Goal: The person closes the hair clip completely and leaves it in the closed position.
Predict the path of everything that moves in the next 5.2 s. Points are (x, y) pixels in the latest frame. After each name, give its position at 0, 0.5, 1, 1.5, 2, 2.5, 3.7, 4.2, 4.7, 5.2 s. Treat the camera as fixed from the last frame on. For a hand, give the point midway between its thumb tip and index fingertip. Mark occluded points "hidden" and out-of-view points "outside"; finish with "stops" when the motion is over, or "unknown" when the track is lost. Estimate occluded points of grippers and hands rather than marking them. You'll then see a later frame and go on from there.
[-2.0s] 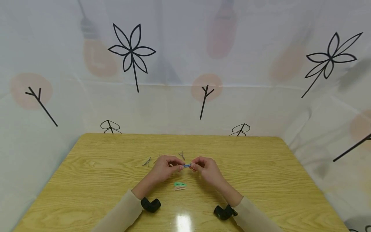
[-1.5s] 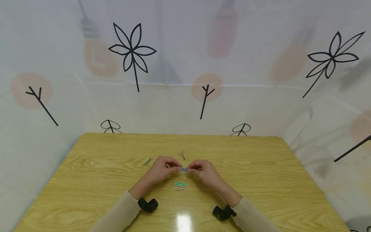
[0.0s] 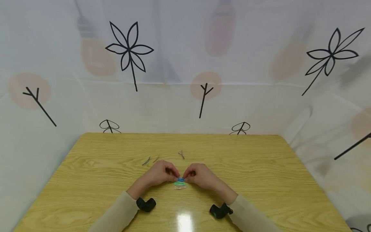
left hand: (184, 179) (183, 178) (184, 176) (185, 166) (184, 155) stops
right hand: (189, 180) (189, 179) (190, 175) (192, 167) (191, 159) (189, 159) (190, 158) (190, 157) (192, 156) (193, 157)

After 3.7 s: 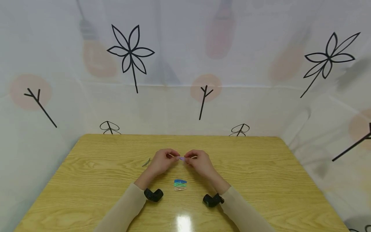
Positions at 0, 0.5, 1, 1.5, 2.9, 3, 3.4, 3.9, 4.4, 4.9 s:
purple hair clip: (181, 159) (182, 157) (183, 157) (184, 157) (184, 165) (184, 167) (182, 172) (182, 176) stops
left hand: (184, 158) (185, 157) (187, 158) (186, 158) (186, 165) (186, 167) (187, 174) (185, 177) stops
right hand: (189, 159) (190, 158) (192, 157) (193, 159) (192, 165) (192, 166) (191, 172) (190, 177) stops

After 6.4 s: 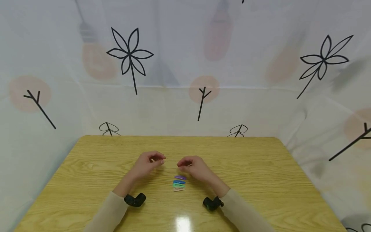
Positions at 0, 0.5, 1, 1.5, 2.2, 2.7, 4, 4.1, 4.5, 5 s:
pink hair clip: (155, 161) (155, 161) (155, 161) (156, 161) (157, 160) (160, 159) (169, 161) (169, 161) (172, 160) (174, 161)
left hand: (169, 161) (155, 160) (158, 160) (160, 164) (161, 161) (164, 160) (174, 163) stops
right hand: (183, 168) (177, 163) (166, 159) (163, 161) (163, 161) (168, 159) (175, 163) (176, 162) (178, 161) (181, 163)

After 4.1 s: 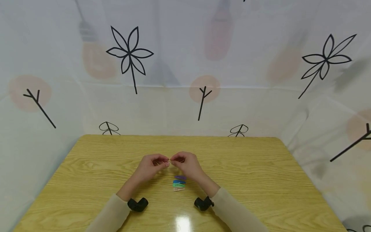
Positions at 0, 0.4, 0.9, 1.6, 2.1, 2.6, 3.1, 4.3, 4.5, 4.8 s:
pink hair clip: (169, 161) (172, 160) (174, 161) (174, 162) (175, 162) (176, 163) (178, 167) (181, 171) stops
left hand: (174, 163) (175, 164) (176, 164) (175, 164) (176, 164) (178, 164) (179, 169) (183, 172) stops
right hand: (175, 162) (178, 161) (181, 163) (182, 163) (183, 163) (184, 163) (185, 166) (189, 171) stops

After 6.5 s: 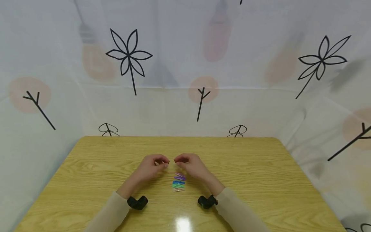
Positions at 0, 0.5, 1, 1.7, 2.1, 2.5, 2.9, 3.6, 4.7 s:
light blue hair clip: (145, 164) (145, 164) (145, 164) (147, 164) (147, 164) (148, 162) (152, 162) (163, 162) (174, 165)
left hand: (173, 165) (156, 163) (148, 164) (149, 168) (148, 167) (150, 164) (154, 165) (165, 164) (178, 167)
right hand: (181, 162) (171, 162) (159, 163) (154, 165) (154, 164) (156, 162) (160, 161) (170, 162) (182, 165)

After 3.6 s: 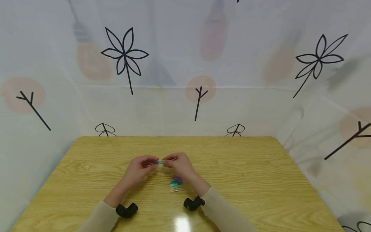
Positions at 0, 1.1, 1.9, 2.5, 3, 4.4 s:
light blue hair clip: (160, 162) (172, 165) (175, 165) (176, 167) (177, 166) (179, 170)
left hand: (163, 164) (175, 167) (176, 168) (177, 168) (179, 167) (181, 169)
right hand: (167, 162) (180, 165) (183, 166) (184, 168) (185, 166) (187, 170)

